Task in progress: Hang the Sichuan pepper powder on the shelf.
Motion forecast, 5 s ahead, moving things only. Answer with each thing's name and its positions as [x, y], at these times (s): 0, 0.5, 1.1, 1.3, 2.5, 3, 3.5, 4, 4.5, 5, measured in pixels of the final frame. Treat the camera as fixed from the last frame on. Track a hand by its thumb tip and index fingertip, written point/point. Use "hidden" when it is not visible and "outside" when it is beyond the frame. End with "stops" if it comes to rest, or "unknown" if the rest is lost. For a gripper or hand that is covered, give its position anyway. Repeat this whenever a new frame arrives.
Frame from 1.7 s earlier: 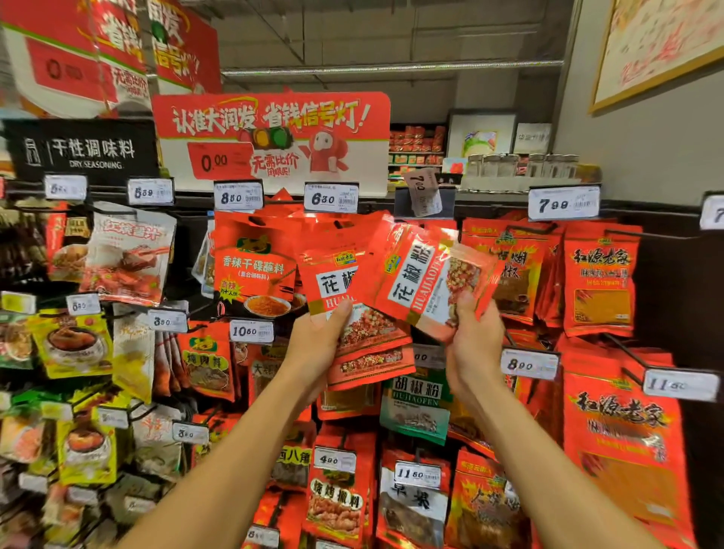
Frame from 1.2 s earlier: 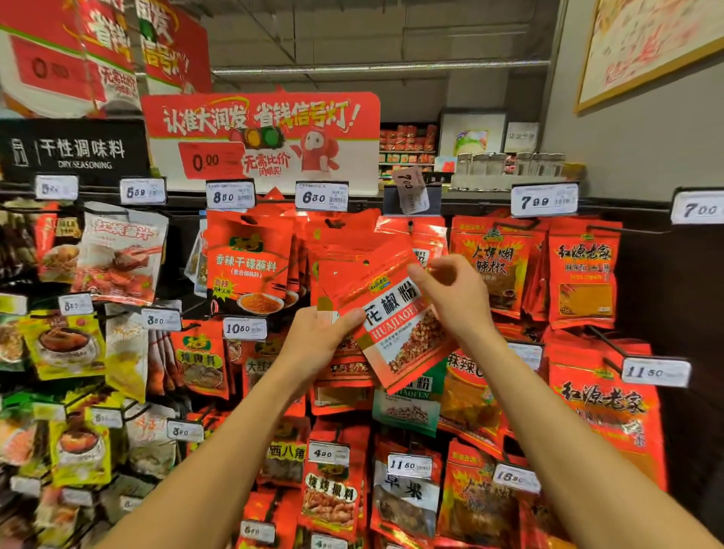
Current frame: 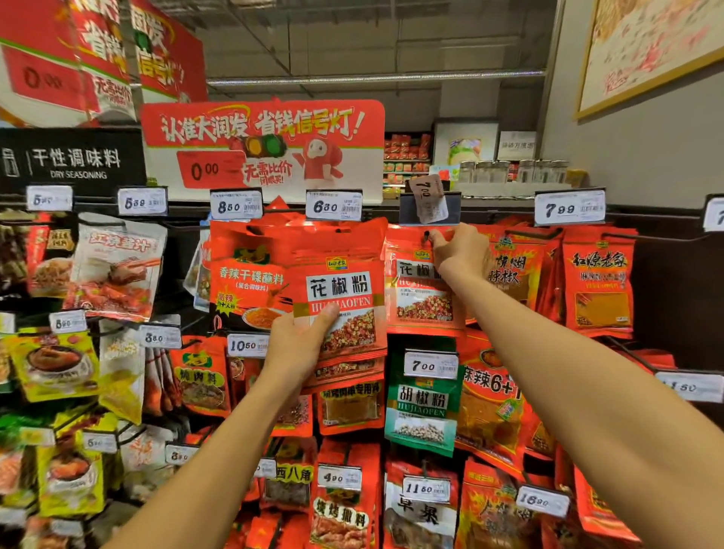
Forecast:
red Sichuan pepper powder packet: [338, 300] [366, 308] [416, 283] [419, 287] [423, 237] hidden hidden hidden hidden hidden
red Sichuan pepper powder packet: hidden hidden [343, 329] [335, 324] [419, 299] [420, 286] [420, 288] [419, 279] [420, 281] [424, 282]
left hand: [332, 302]/[329, 338] [364, 313]/[366, 331] [326, 297]/[338, 306] [316, 297]/[329, 308] [399, 261]/[405, 269] [394, 237]/[400, 257] [396, 241]/[393, 261] [409, 270]/[374, 240] [410, 278]/[374, 244] [365, 392]/[382, 402]
right hand: [431, 227]/[443, 245] [450, 239]/[461, 239] [435, 235]/[436, 246] [432, 234]/[432, 246] [437, 237]/[437, 250] [443, 231]/[451, 248] [443, 235]/[453, 257] [428, 255]/[463, 243] [432, 258]/[463, 247] [459, 403]/[457, 413]

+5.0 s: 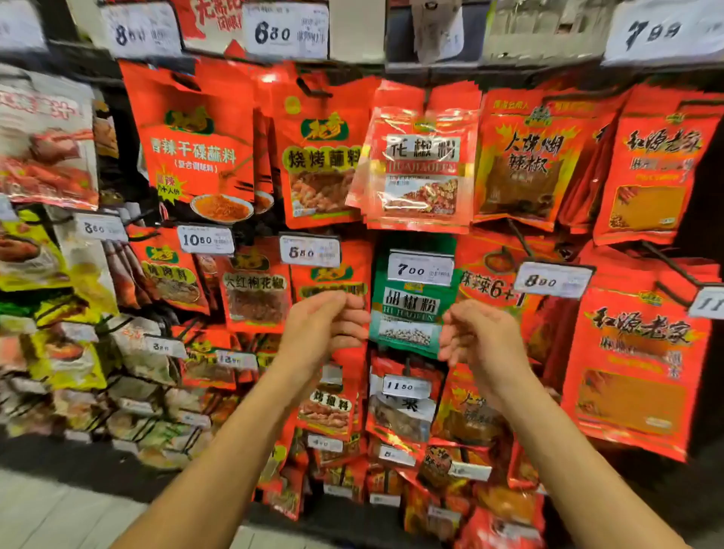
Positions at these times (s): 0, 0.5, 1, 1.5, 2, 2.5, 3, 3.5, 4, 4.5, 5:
red Sichuan pepper powder packet: hidden outside outside outside outside outside [380, 527] [412, 372] [439, 170] [422, 166] [431, 168]
red Sichuan pepper powder packet: hidden hidden hidden hidden hidden outside [343, 527] [332, 360] [296, 221] [287, 209] [318, 199]
red Sichuan pepper powder packet: hidden hidden hidden hidden outside outside [315, 516] [282, 339] [200, 186] [196, 171] [232, 165]
left hand: [340, 297]/[359, 309] outside outside outside outside outside [345, 543]/[338, 518] [335, 369]/[331, 345] [268, 219]/[262, 194] [260, 202]/[255, 181] [295, 198]/[279, 181]
right hand: [450, 312]/[445, 324] outside unknown

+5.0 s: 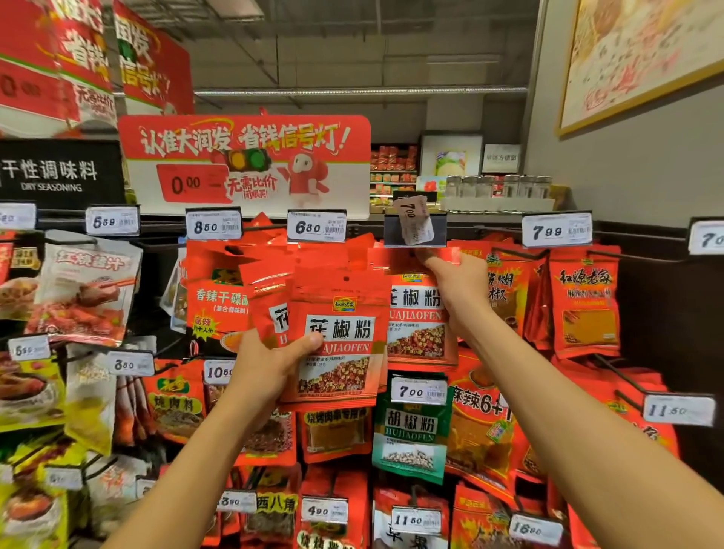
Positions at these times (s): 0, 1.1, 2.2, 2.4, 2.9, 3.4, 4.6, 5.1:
red Sichuan pepper powder packet: [419, 308] [414, 270] hidden hidden hidden hidden hidden hidden
red Sichuan pepper powder packet: [337, 338] [397, 350] [409, 313] [405, 311] [411, 309] [416, 284] hidden hidden
red Sichuan pepper powder packet: hidden hidden [296, 351] [299, 352] [316, 356] [367, 353] [408, 305] [418, 269]
red Sichuan pepper powder packet: [275, 317] [330, 317] [224, 319] [229, 320] [250, 321] [307, 313] [314, 332] [390, 340]
left hand: [323, 340]/[306, 326] [364, 327]/[366, 324] [255, 318]/[258, 318] [262, 321]/[263, 318] [281, 325]/[279, 323] [335, 320]/[337, 321] [310, 319]/[302, 318] [388, 329]/[393, 328]
right hand: [419, 259]/[423, 269] [410, 289]/[420, 290] [419, 253]/[420, 256] [418, 251]/[419, 254] [421, 255]/[426, 272] [424, 261]/[434, 266] [412, 251]/[425, 268] [416, 271]/[416, 291]

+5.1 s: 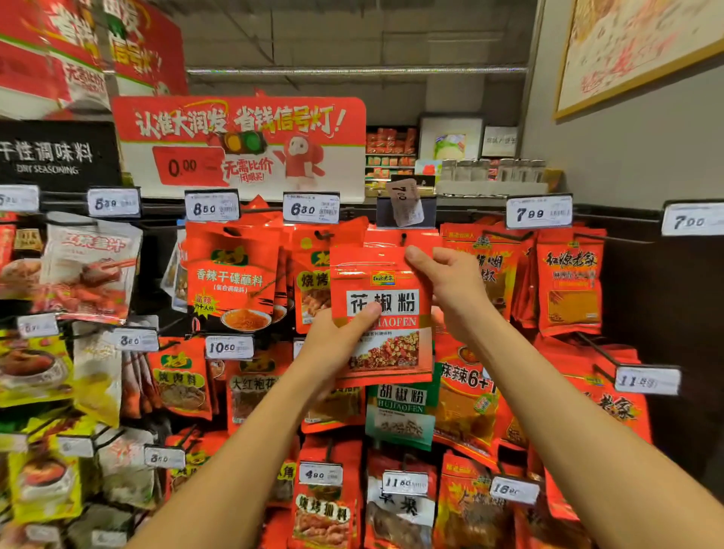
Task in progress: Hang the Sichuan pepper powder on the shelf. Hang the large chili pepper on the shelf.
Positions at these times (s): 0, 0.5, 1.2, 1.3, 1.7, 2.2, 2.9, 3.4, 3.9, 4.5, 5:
red Sichuan pepper powder packet: [381, 316] [400, 288] [396, 290] [400, 292] [397, 283] [402, 286] stops
left hand: [379, 305]/[384, 305] [374, 236]/[364, 266] [376, 245]/[368, 266] [380, 257]/[356, 254] [381, 252]/[361, 259] [364, 288]/[359, 280] outside unknown
right hand: [405, 251]/[405, 270] [427, 229]/[430, 252] [424, 236]/[436, 258] [423, 244]/[438, 248] [414, 242]/[439, 245] [460, 274]/[449, 279] outside unknown

